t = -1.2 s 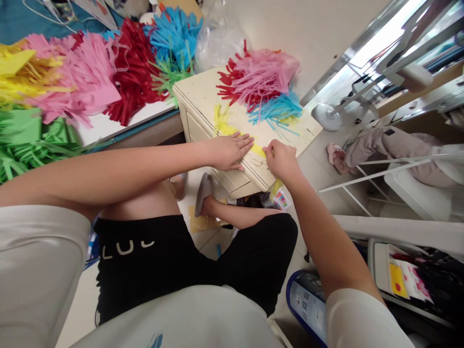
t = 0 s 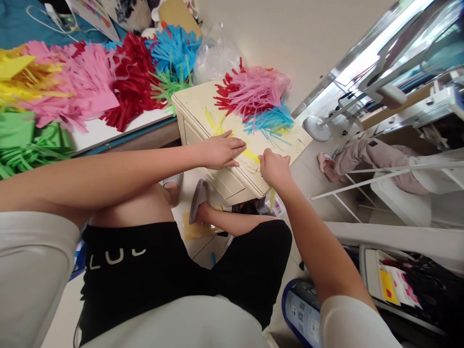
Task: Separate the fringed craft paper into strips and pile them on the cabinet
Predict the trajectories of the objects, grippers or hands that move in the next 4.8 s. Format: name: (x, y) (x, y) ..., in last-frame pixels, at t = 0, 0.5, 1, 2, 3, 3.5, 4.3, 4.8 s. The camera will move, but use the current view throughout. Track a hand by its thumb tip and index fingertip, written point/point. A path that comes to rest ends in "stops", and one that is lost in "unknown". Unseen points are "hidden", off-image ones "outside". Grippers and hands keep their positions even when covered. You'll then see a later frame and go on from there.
left hand: (238, 163)/(248, 149) (238, 168)/(249, 148) (235, 163)/(246, 143) (233, 154)/(231, 159) (232, 150)/(227, 151) (232, 150)/(236, 150) (230, 154)/(228, 159) (230, 152)/(228, 152)
right hand: (262, 157)/(262, 159) (244, 168)/(244, 153) (242, 169)/(244, 153) (254, 166)/(251, 167) (258, 161)/(259, 166) (259, 161)/(252, 160) (253, 165)/(251, 168) (255, 162)/(254, 165)

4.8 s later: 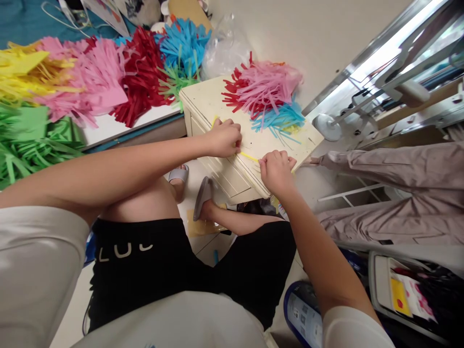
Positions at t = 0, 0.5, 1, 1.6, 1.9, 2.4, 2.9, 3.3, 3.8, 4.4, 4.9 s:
yellow fringed paper tassel: (249, 157) (250, 158) (247, 156) (249, 161) (245, 166) (237, 176) (258, 182) (242, 180) (248, 185) (234, 194) (239, 195)
left hand: (236, 150)/(235, 150) (237, 149)/(236, 149) (238, 150)/(239, 150) (236, 158)/(236, 161) (237, 160)/(236, 165) (223, 154)/(224, 163) (249, 182)/(251, 187) (227, 164)/(230, 168) (258, 181)/(255, 182) (242, 202)/(242, 197) (272, 189)/(263, 184)
right hand: (262, 161)/(261, 164) (262, 160)/(264, 166) (262, 163)/(254, 160) (247, 173)/(251, 161) (253, 171)/(249, 172) (261, 185)/(262, 189) (263, 188)/(263, 189) (262, 190)/(267, 189) (258, 186)/(265, 187) (253, 200)/(263, 200) (271, 187)/(271, 178)

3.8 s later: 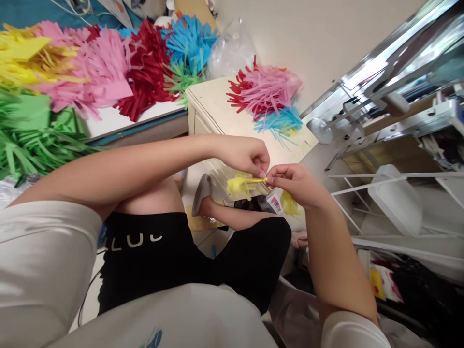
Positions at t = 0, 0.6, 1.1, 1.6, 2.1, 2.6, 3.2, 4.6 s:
yellow fringed paper tassel: (254, 181) (240, 189) (247, 189) (254, 208) (243, 207) (242, 200) (241, 208) (236, 218)
left hand: (264, 177)/(260, 179) (248, 196)/(247, 192) (279, 184)/(269, 180) (297, 186)/(274, 175) (285, 187)/(266, 179) (281, 191)/(263, 180) (266, 199)/(260, 185) (269, 211)/(260, 196)
right hand: (263, 182)/(268, 183) (257, 195)/(265, 195) (278, 182)/(276, 175) (280, 188)/(282, 176) (262, 187)/(267, 175) (265, 179)/(272, 178) (261, 180)/(269, 180) (279, 195)/(275, 190)

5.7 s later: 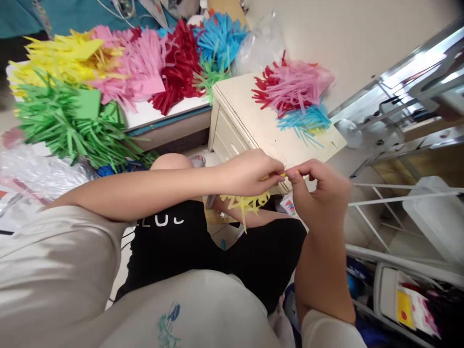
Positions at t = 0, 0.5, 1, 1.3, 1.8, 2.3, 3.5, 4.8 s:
yellow fringed paper tassel: (248, 201) (261, 209) (266, 183) (268, 182) (270, 178) (271, 180) (272, 180) (263, 186)
left hand: (284, 184)/(275, 188) (287, 174)/(275, 186) (264, 126)/(264, 135) (251, 88)/(259, 82) (251, 81)/(255, 80) (251, 72)/(254, 69) (278, 151)/(270, 146) (257, 151)/(262, 149)
right hand: (293, 172)/(290, 179) (287, 168)/(287, 172) (282, 142)/(279, 154) (273, 141)/(275, 151) (276, 141)/(278, 153) (277, 142)/(276, 155) (276, 144)/(275, 152) (263, 150)/(262, 157)

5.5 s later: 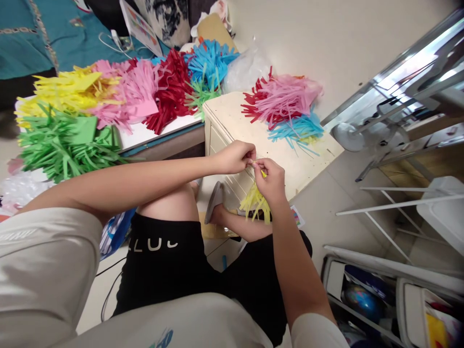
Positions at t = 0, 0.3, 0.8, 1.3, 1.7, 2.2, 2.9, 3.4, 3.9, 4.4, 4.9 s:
yellow fringed paper tassel: (256, 199) (260, 199) (260, 196) (257, 197) (258, 195) (257, 197) (257, 195) (258, 192) (252, 180) (208, 135) (200, 89)
left hand: (246, 163)/(251, 163) (247, 163)/(252, 163) (252, 165)/(251, 160) (252, 162)/(253, 158) (253, 160)/(253, 158) (253, 162)/(251, 160) (254, 159)/(251, 160) (252, 151)/(251, 152) (263, 173)/(262, 164) (221, 121)/(222, 125) (209, 97)/(211, 89)
right hand: (253, 162)/(252, 168) (251, 162)/(254, 161) (251, 162)/(257, 161) (253, 160)/(256, 163) (252, 160)/(257, 160) (253, 161)/(255, 164) (253, 160)/(255, 162) (253, 160)/(255, 168) (261, 159)/(265, 161) (275, 150)/(273, 153) (274, 152)/(271, 155)

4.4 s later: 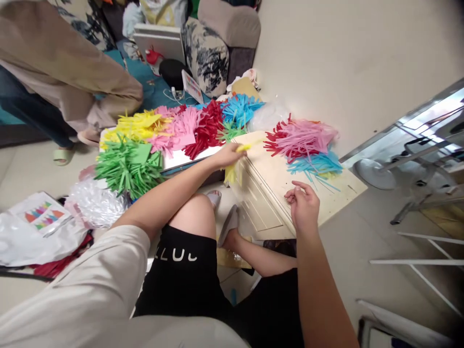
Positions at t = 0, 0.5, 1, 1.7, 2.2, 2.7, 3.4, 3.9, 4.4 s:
yellow fringed paper tassel: (233, 164) (230, 129) stops
pink fringed paper sheet: (308, 136) (308, 136) (308, 136) (309, 138) (356, 141) (319, 229) (297, 209) (296, 209) (289, 197)
left hand: (245, 154)/(246, 157) (236, 134)/(238, 128) (260, 159)/(259, 160) (261, 161)/(261, 159) (264, 155)/(265, 154) (333, 202)/(331, 191) (265, 187)/(275, 187) (285, 200)/(298, 193) (269, 177)/(258, 180)
right hand: (294, 183)/(292, 184) (293, 184)/(290, 186) (300, 172)/(295, 174) (328, 152)/(322, 142) (390, 154)/(384, 140) (317, 201)/(315, 197) (304, 203)/(312, 208) (298, 194)/(305, 200) (304, 197)/(312, 202)

